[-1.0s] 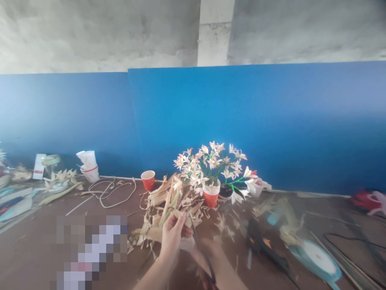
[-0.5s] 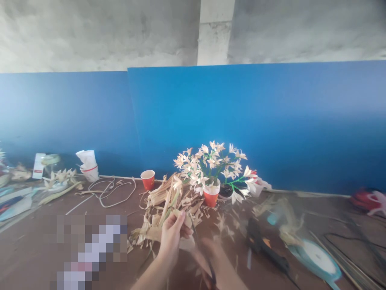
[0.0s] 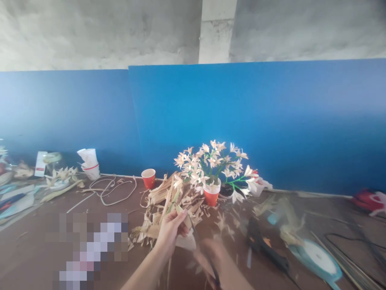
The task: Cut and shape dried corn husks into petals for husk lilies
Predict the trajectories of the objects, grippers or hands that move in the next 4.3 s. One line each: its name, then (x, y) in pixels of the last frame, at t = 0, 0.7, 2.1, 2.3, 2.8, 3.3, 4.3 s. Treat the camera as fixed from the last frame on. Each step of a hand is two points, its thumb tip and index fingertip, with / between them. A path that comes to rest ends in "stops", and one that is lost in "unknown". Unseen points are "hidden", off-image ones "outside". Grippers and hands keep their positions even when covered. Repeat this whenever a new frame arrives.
right hand: (192, 250)/(192, 256) (193, 256)/(192, 257) (201, 269)/(204, 268) (200, 268)/(204, 268) (200, 266)/(204, 266) (200, 262)/(203, 264) (197, 258)/(200, 258)

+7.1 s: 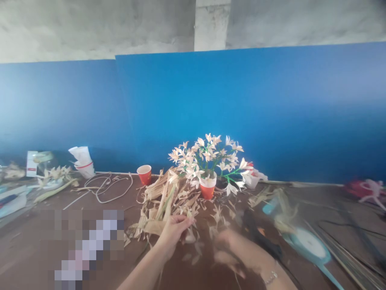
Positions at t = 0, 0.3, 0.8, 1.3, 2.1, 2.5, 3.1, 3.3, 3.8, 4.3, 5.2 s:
broad dried corn husk: (169, 230) (168, 229) (153, 227) stops
small husk petal: (188, 257) (188, 257) (188, 257) (193, 246) (200, 229) (202, 229) (201, 228) (201, 228) (197, 236) (198, 240) (198, 240)
left hand: (195, 217)/(191, 229) (191, 213)/(188, 224) (177, 216)/(178, 201) (197, 242)/(199, 248) (193, 232)/(197, 236) (196, 230)/(197, 238) (195, 227)/(198, 232) (195, 229)/(197, 235) (188, 238)/(192, 241) unknown
right hand: (217, 259)/(215, 255) (217, 260)/(215, 250) (207, 253)/(210, 247) (210, 257)/(212, 245) (208, 229)/(204, 234) (207, 230)/(203, 232) (208, 228)/(204, 229) (207, 229)/(203, 233) (206, 231)/(202, 238) (205, 238)/(197, 236) (207, 231)/(204, 234)

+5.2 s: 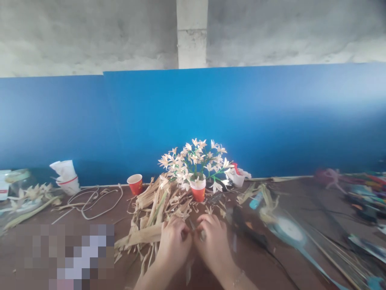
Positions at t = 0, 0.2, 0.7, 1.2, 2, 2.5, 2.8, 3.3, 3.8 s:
small husk petal: hidden hidden hidden (181, 262) (187, 240) (191, 227) (187, 223) (183, 218) (182, 216)
left hand: (185, 233)/(188, 239) (184, 232)/(188, 237) (187, 233)/(191, 237) (179, 229)/(182, 234) (182, 254)/(184, 257) (188, 232)/(189, 227) (189, 225)/(185, 229) (186, 222)/(181, 222) (182, 215)/(179, 219)
right hand: (200, 232)/(198, 236) (203, 229)/(200, 231) (198, 231)/(196, 234) (202, 228)/(200, 232) (199, 240)/(191, 239) (196, 231)/(196, 235) (202, 230)/(201, 230) (209, 247)/(204, 244) (192, 245)/(190, 230)

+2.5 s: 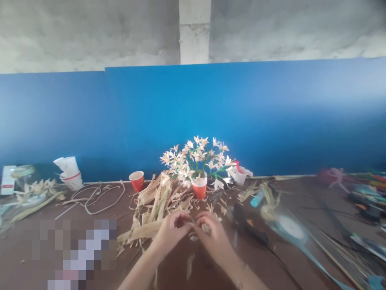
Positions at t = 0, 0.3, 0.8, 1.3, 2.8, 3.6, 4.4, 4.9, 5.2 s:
small husk petal: (192, 223) (188, 219) (184, 214) (183, 212) (182, 213) (183, 218) (193, 222) (195, 228) (192, 224)
left hand: (189, 228)/(190, 223) (190, 221)/(186, 225) (187, 218)/(183, 218) (183, 211)/(181, 216) (184, 214)/(182, 216) (183, 214)/(179, 217) (191, 220)/(195, 224) (189, 231)/(193, 237) (186, 226)/(190, 233)
right hand: (197, 227)/(197, 231) (203, 226)/(202, 226) (210, 243)/(204, 240) (193, 241)/(191, 226) (192, 241)/(195, 236) (200, 238)/(200, 230) (198, 228)/(197, 230) (201, 229)/(199, 235) (206, 226)/(203, 228)

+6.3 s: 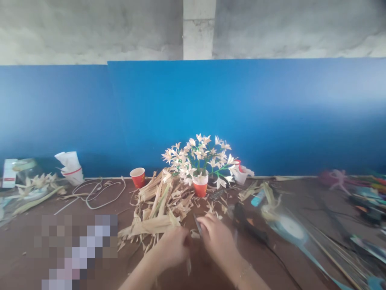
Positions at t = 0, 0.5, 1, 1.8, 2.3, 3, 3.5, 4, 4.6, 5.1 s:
narrow husk petal: (189, 264) (189, 264) (189, 264) (189, 264) (189, 264) (189, 264) (195, 222) (196, 226) (195, 223) (195, 226)
left hand: (186, 248)/(190, 250) (191, 228)/(193, 230) (188, 227)/(191, 233) (185, 227)/(188, 232) (179, 214)/(183, 222) (179, 218)/(184, 217) (191, 222)/(194, 225) (189, 228)/(193, 234) (187, 224)/(192, 228) (188, 227)/(191, 233)
right hand: (205, 226)/(196, 224) (201, 225)/(198, 230) (204, 227)/(203, 231) (201, 227)/(201, 233) (203, 230)/(194, 232) (193, 252)/(193, 257) (201, 221)/(203, 225) (202, 226)/(199, 230) (201, 223)/(198, 222) (202, 226)/(199, 230)

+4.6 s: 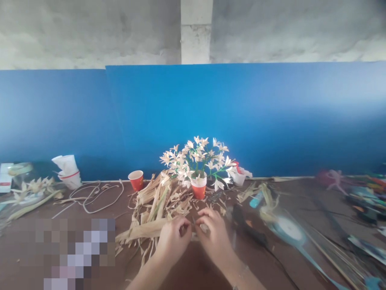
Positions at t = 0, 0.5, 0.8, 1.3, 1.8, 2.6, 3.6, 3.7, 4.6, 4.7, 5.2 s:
dark-handled scissors: (195, 226) (196, 228) (198, 232) (198, 231) (199, 226) (192, 235) (192, 236) (192, 236) (198, 226) (200, 223) (204, 218)
narrow husk petal: (193, 226) (193, 229) (185, 219) (185, 215) (183, 212) (183, 214) (183, 214) (183, 215) (186, 217) (190, 223) (194, 224)
left hand: (186, 227)/(190, 231) (187, 230)/(190, 236) (185, 222)/(188, 227) (186, 219)/(184, 222) (185, 216)/(180, 217) (184, 214)/(179, 221) (184, 214)/(180, 220) (183, 214)/(180, 220) (187, 221)/(183, 221) (190, 225)/(187, 225) (196, 229)/(194, 231)
right hand: (200, 225)/(197, 225) (200, 229)/(198, 233) (201, 221)/(200, 228) (203, 229)/(202, 232) (205, 242)/(201, 241) (186, 242)/(189, 237) (188, 232)/(188, 239) (186, 235)/(189, 238) (193, 232)/(189, 223) (195, 229)/(192, 222) (197, 223)/(198, 229)

